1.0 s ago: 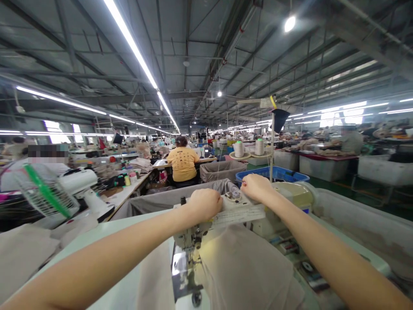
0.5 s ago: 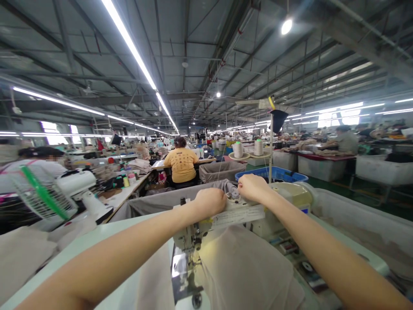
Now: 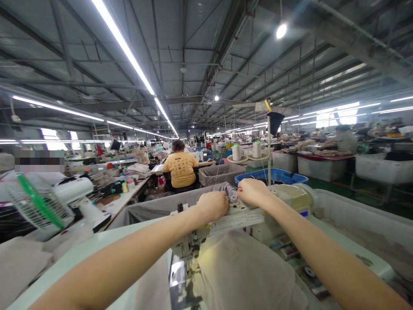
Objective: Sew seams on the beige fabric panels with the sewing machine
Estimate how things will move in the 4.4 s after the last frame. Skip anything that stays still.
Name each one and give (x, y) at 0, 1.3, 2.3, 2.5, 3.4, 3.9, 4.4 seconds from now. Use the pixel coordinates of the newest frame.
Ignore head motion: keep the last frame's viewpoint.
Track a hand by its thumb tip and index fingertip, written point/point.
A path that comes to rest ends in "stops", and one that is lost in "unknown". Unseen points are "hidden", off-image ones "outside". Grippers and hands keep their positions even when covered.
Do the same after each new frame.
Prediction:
purple-handled thread snips: hidden hidden hidden (250, 197) (254, 297) outside outside
left hand: (226, 199)/(223, 203) (228, 200)/(235, 198) (228, 199)/(230, 198) (226, 197)/(226, 200) (249, 307)/(245, 274) outside/(212, 300) (231, 309)/(230, 295)
right hand: (235, 192)/(236, 195) (239, 193)/(240, 194) (271, 167)/(270, 170) (248, 196)/(247, 194) (248, 297)/(234, 282) outside outside/(236, 307)

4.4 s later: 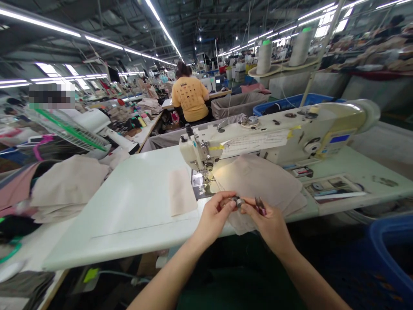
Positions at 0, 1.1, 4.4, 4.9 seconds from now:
purple-handled thread snips: (260, 206) (260, 193) hidden hidden
right hand: (243, 204)/(238, 200) (247, 192)/(245, 197) unknown

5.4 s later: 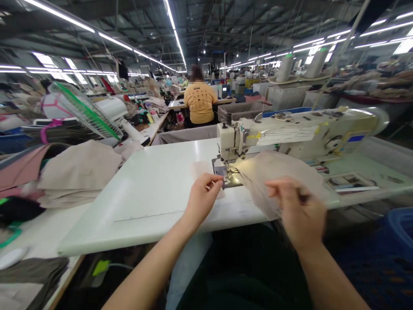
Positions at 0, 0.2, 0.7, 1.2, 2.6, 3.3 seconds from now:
purple-handled thread snips: hidden (246, 194) (240, 201) (247, 169) (238, 166) (250, 186)
left hand: (218, 183)/(221, 181) (221, 172)/(225, 170) (228, 166)/(229, 168) (226, 180)/(227, 183) (226, 172)/(229, 175) (230, 181)/(238, 180)
right hand: (268, 191)/(257, 191) (242, 190)/(238, 193) (235, 196)/(238, 203) (234, 167)/(235, 170) (225, 167)/(229, 170) (237, 193)/(237, 194)

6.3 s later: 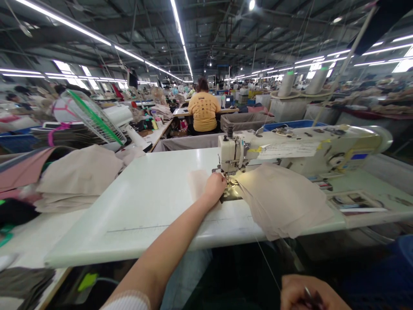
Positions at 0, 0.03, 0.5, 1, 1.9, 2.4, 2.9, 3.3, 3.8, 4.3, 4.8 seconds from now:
purple-handled thread snips: hidden hidden (344, 278) (354, 256) (345, 275) (302, 262) (294, 258) (300, 256) (286, 243) (279, 208) (268, 210)
white sewing thread strand: (269, 265) (269, 265) (291, 251) (296, 254) (304, 259) (275, 241) (275, 241) (276, 241) (263, 230) (256, 214) (246, 206)
left hand: (222, 180)/(225, 185) (222, 181)/(225, 186) (239, 199)/(241, 206) outside/(316, 302) (291, 247)/(293, 259) (267, 239)/(272, 243) (267, 239)/(272, 245) (270, 238)/(269, 243) (267, 228)/(260, 234) (253, 213)/(245, 221) (249, 205)/(244, 214)

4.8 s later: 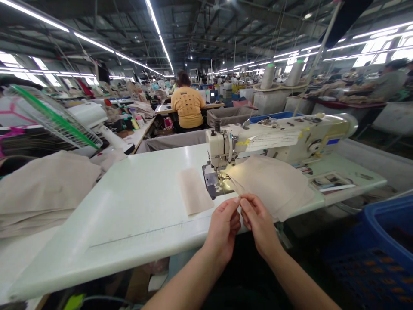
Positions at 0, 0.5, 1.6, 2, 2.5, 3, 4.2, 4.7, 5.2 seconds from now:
purple-handled thread snips: (260, 200) (251, 203) hidden hidden hidden hidden hidden hidden hidden
white sewing thread strand: (239, 199) (244, 200) (219, 174) stops
left hand: (242, 198)/(238, 208) (242, 201)/(240, 211) (212, 175)/(216, 181) stops
right hand: (241, 199)/(239, 200) (252, 191)/(248, 198) (222, 173)/(224, 176) (223, 174)/(227, 178) (222, 175)/(228, 180) (222, 175)/(228, 182) (221, 175)/(228, 181) stops

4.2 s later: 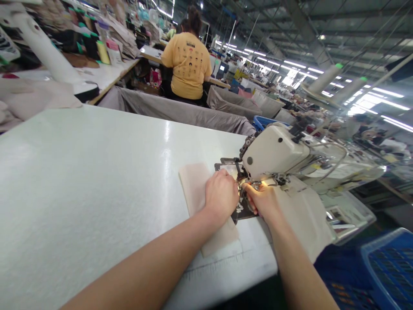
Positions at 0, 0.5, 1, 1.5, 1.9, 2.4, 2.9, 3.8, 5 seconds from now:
purple-handled thread snips: hidden hidden hidden hidden hidden hidden (267, 198) (337, 235) (334, 221)
white sewing thread strand: (241, 184) (241, 184) (241, 185) (239, 186) (239, 186) (239, 185) (251, 186) hidden hidden
right hand: (242, 184)/(251, 196) (242, 184)/(251, 196) (243, 185)/(250, 192) (241, 185)/(246, 190) (240, 185)/(244, 191) (242, 185)/(247, 196) (270, 179)/(271, 183) (327, 214)/(328, 218) (325, 204)/(325, 206)

